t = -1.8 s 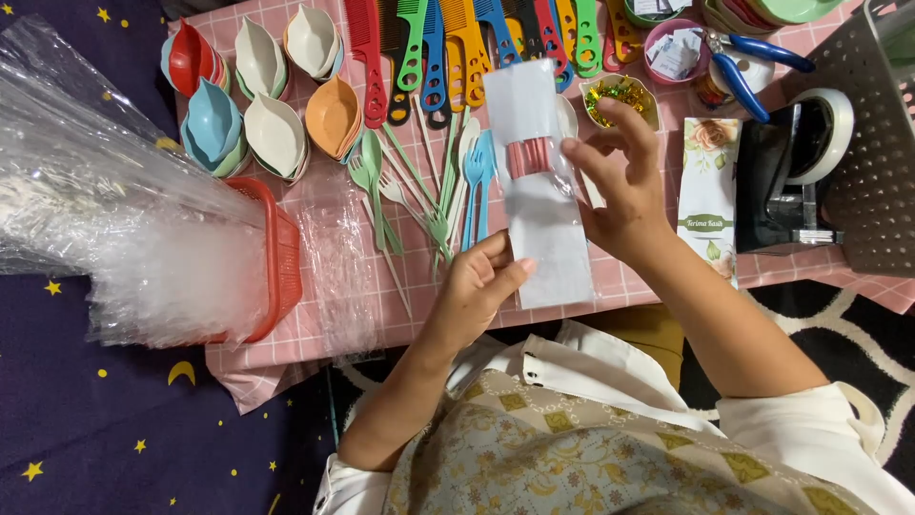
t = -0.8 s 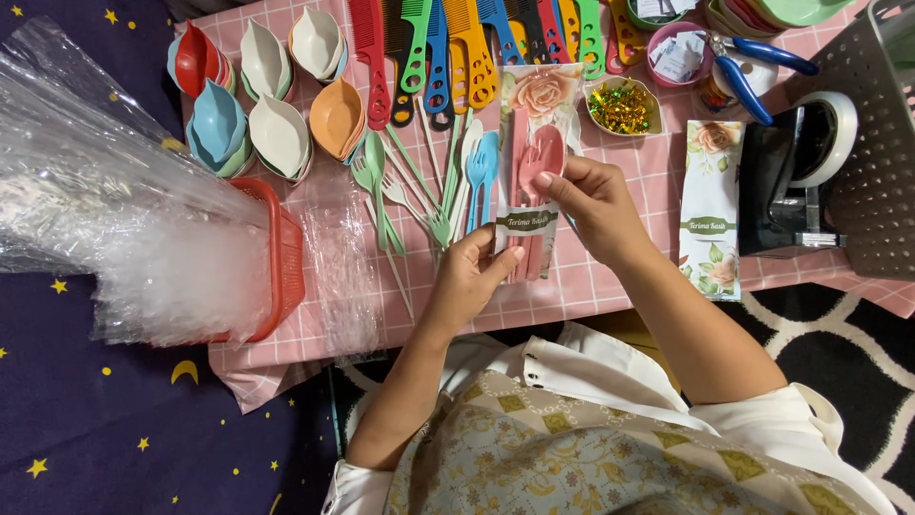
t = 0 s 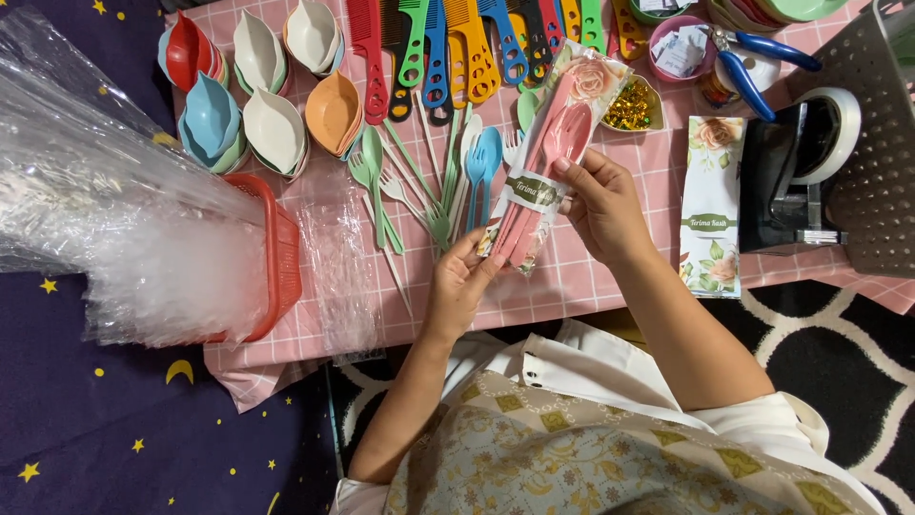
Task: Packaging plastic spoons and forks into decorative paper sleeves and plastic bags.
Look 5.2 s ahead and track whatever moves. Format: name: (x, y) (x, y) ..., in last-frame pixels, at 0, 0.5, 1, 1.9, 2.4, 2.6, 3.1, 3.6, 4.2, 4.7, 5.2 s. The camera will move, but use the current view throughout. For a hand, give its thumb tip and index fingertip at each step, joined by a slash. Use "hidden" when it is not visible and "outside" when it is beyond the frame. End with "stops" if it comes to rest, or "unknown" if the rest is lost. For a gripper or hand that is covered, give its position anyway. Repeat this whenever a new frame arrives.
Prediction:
packaged pink cutlery set: (553, 157) (556, 170) (535, 182) (524, 202) (528, 208) (524, 208) (517, 213) (512, 218) stops
left hand: (500, 260)/(496, 234) (486, 256)/(491, 244) (440, 233)/(456, 227) (420, 230)/(445, 221) (423, 234)/(442, 226) (418, 229)/(442, 221) (418, 233)/(437, 252) (406, 226)/(424, 251) stops
right hand: (558, 162)/(552, 157) (647, 98)/(623, 81) (612, 115)/(600, 100) (604, 145)/(600, 142) (597, 137)/(590, 141) (601, 133)/(597, 141) (602, 144)/(598, 157) (598, 137)/(598, 181) (603, 142)/(597, 182) stops

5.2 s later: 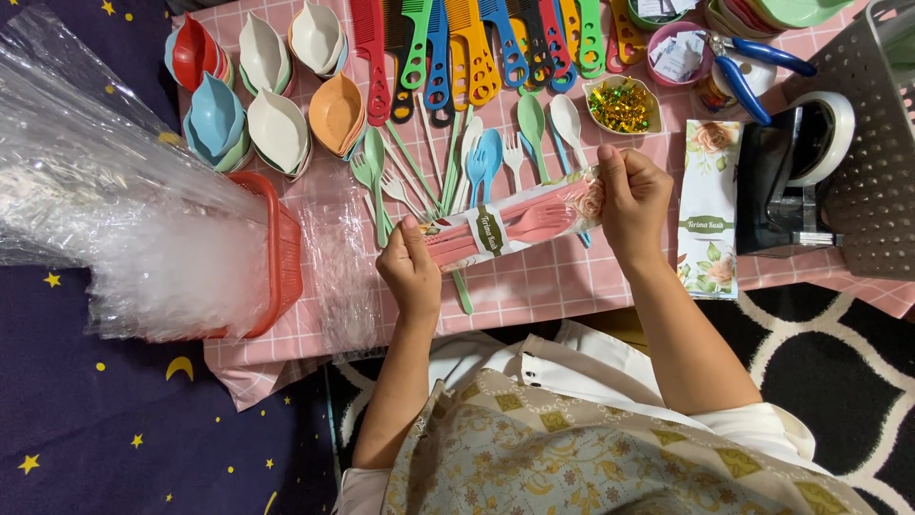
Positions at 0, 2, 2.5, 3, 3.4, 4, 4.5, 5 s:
rose-print paper sleeve with green label: (709, 209) (709, 209) (709, 209) (709, 209) (709, 209) (734, 203) (554, 184) (535, 216)
left hand: (404, 224)/(421, 250) (404, 250)/(416, 236) (400, 251)/(412, 237) (399, 252)/(410, 237) (403, 251)/(411, 238) (407, 248)/(413, 234) (550, 223)/(544, 207) (516, 224)/(515, 232)
right hand: (605, 145)/(601, 188) outside unknown

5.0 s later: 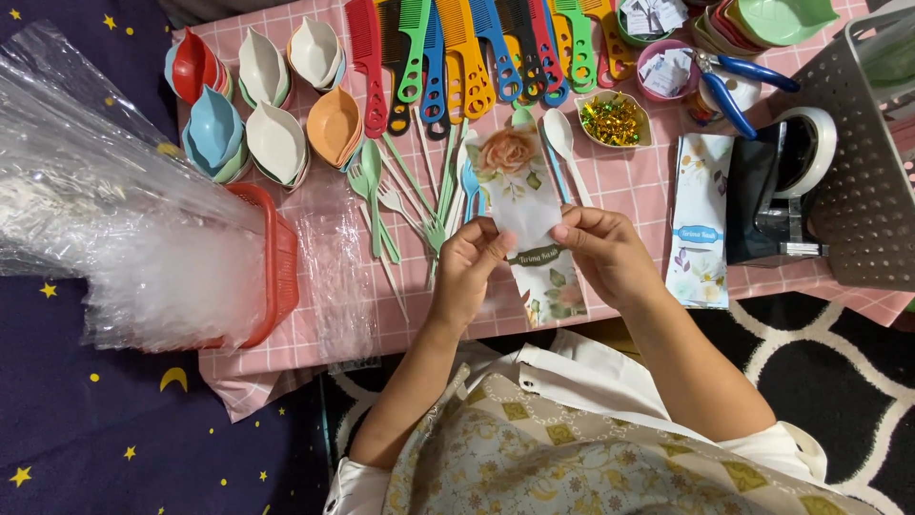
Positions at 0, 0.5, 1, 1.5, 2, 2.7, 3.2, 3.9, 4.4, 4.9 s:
rose-print paper sleeve with green label: (529, 226) (528, 237) (514, 239) (524, 277) (500, 201) (495, 218) (495, 257) (533, 238) (576, 160) (593, 66)
clear plastic bag: hidden hidden hidden hidden hidden hidden hidden (332, 246) (409, 225) (462, 306)
left hand: (510, 234)/(509, 242) (510, 249)/(505, 254) (503, 227)/(495, 240) (517, 245)/(504, 253) (483, 244)/(483, 247) (479, 253)/(473, 255) (481, 257)/(474, 267) (346, 237)/(298, 212) (398, 249)/(405, 236) (471, 251)/(482, 248)
right hand: (552, 233)/(554, 239) (551, 245)/(554, 263) (529, 213)/(527, 219) (538, 221)/(529, 238) (517, 222)/(519, 192) (519, 257)/(523, 270) (516, 240)/(515, 248) (557, 223)/(554, 229) (608, 143)/(605, 152) (652, 26)/(646, 41)

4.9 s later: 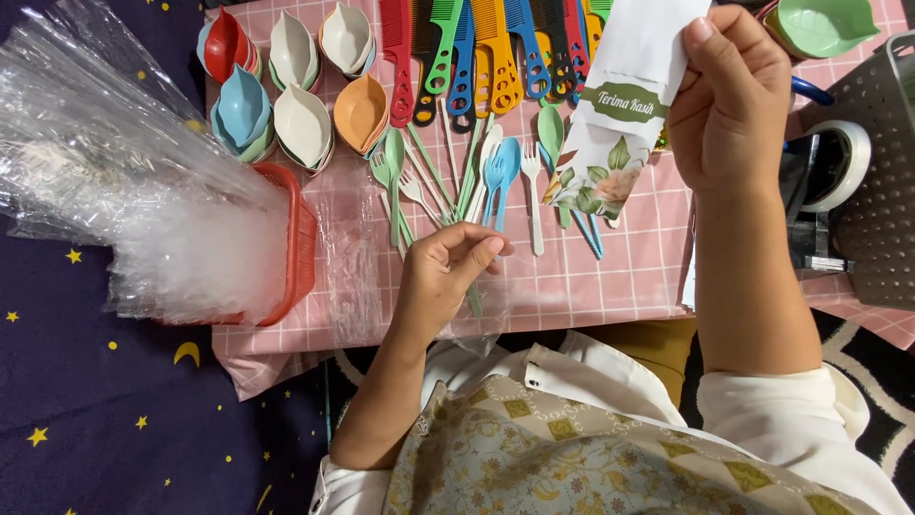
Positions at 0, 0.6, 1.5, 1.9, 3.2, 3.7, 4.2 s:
rose-print paper sleeve with green label: (632, 64) (592, 78) (594, 78) (635, 78) (579, 101) (581, 111) (555, 132)
clear plastic bag: (483, 298) (500, 309) (502, 304) (505, 305) (520, 304) (500, 295) (486, 300)
left hand: (497, 243)/(507, 241) (526, 251)/(532, 255) (536, 247)/(539, 248) (534, 248)/(535, 250) (550, 252)/(557, 253) (520, 223)/(523, 230) (521, 215)/(516, 199)
right hand: (699, 26)/(691, 41) (634, 31)/(629, 33) (639, 49)/(631, 54) (680, 37)/(675, 44) (614, 72)/(611, 74) (618, 108)/(623, 106) (578, 133)/(584, 129)

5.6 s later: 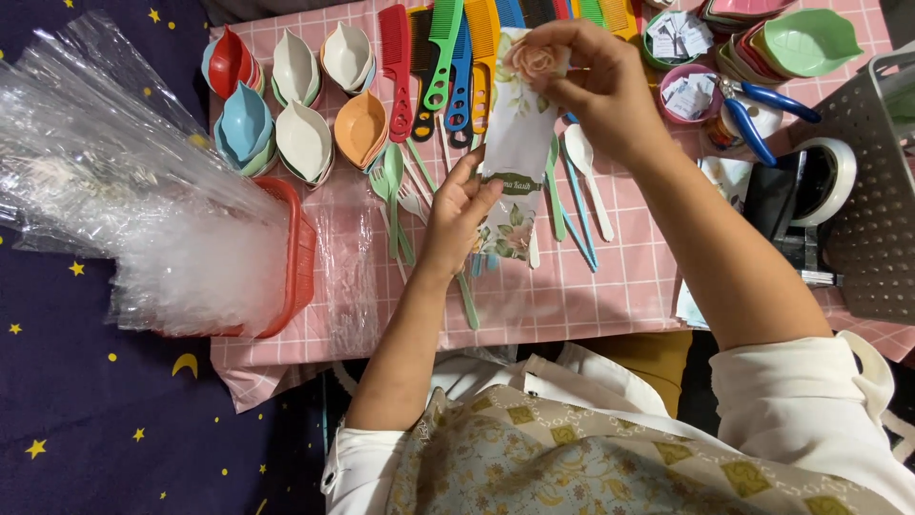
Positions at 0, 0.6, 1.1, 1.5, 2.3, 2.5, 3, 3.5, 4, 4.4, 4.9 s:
rose-print paper sleeve with green label: (518, 146) (494, 218) (490, 206) (482, 203) (522, 222) (526, 224) (521, 222) (521, 230) (533, 200) (532, 212) (533, 213)
clear plastic bag: (497, 272) (494, 257) (489, 246) (484, 244) (512, 261) (517, 262) (512, 260) (505, 265) (513, 253) stops
green plastic spoon: (553, 192) (553, 192) (553, 192) (540, 174) (566, 81) (551, 121) (555, 117) (621, 128) (600, 131) (617, 79) (573, 109)
left hand: (499, 185)/(483, 147) (454, 175)/(461, 174) (456, 158)/(524, 181) (446, 159)/(519, 182) (493, 176)/(563, 208) (496, 176)/(509, 177) (494, 175)/(558, 208) (497, 184)/(558, 225) (494, 189)/(529, 195) (498, 190)/(561, 213) (507, 189)/(568, 223)
right hand: (537, 82)/(531, 46) (498, 135)/(490, 132) (511, 112)/(508, 108) (547, 134)/(552, 119) (621, 16)/(620, 15) (589, 56)/(590, 57) (612, 61)/(603, 58) (603, 72)/(596, 89) (571, 121)/(565, 130) outside (610, 49)/(622, 47)

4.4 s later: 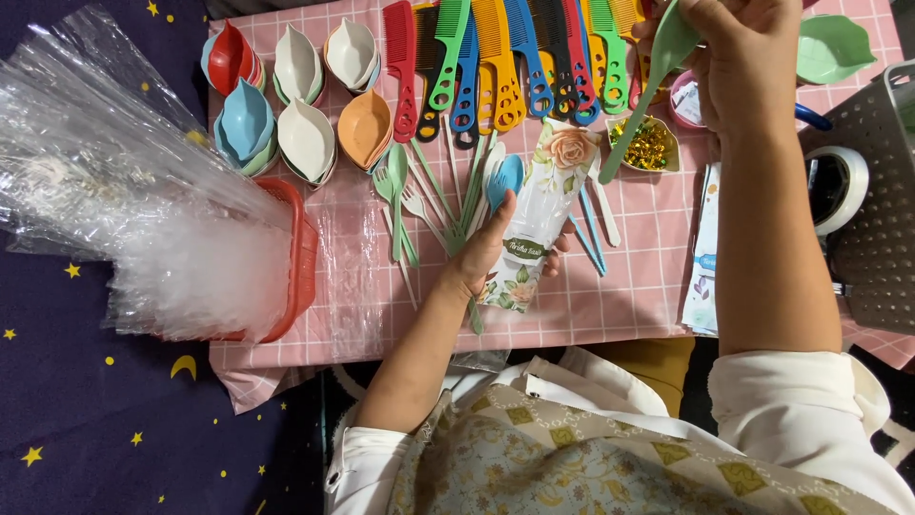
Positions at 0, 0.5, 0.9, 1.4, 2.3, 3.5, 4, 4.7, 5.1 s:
rose-print paper sleeve with green label: (540, 217) (542, 219) (539, 217) (534, 217) (478, 206) (384, 213) (466, 192) (491, 190) (489, 189)
clear plastic bag: (516, 265) (519, 266) (519, 264) (513, 262) (468, 252) (391, 252) (460, 235) (480, 236) (480, 236)
green plastic spoon: (648, 92) (599, 123) (576, 157) (553, 169) (485, 223) (397, 227) (471, 213) (494, 212) (494, 211)
green plastic fork: (456, 243) (456, 243) (456, 243) (456, 243) (456, 243) (456, 243) (503, 68) (490, 152) (485, 176)
left hand: (507, 195)/(570, 218) (516, 193)/(577, 229) (514, 191)/(518, 191) (510, 188)/(569, 223) (449, 174)/(512, 204) (352, 189)/(418, 200) (438, 163)/(498, 183) (466, 154)/(526, 176) (467, 153)/(526, 183)
right hand: outside (627, 53)/(639, 51) (596, 95)/(611, 84) (565, 114)/(571, 111) (498, 165)/(487, 164) (464, 219)/(461, 221) outside (503, 79)/(506, 84) (495, 115)/(495, 115)

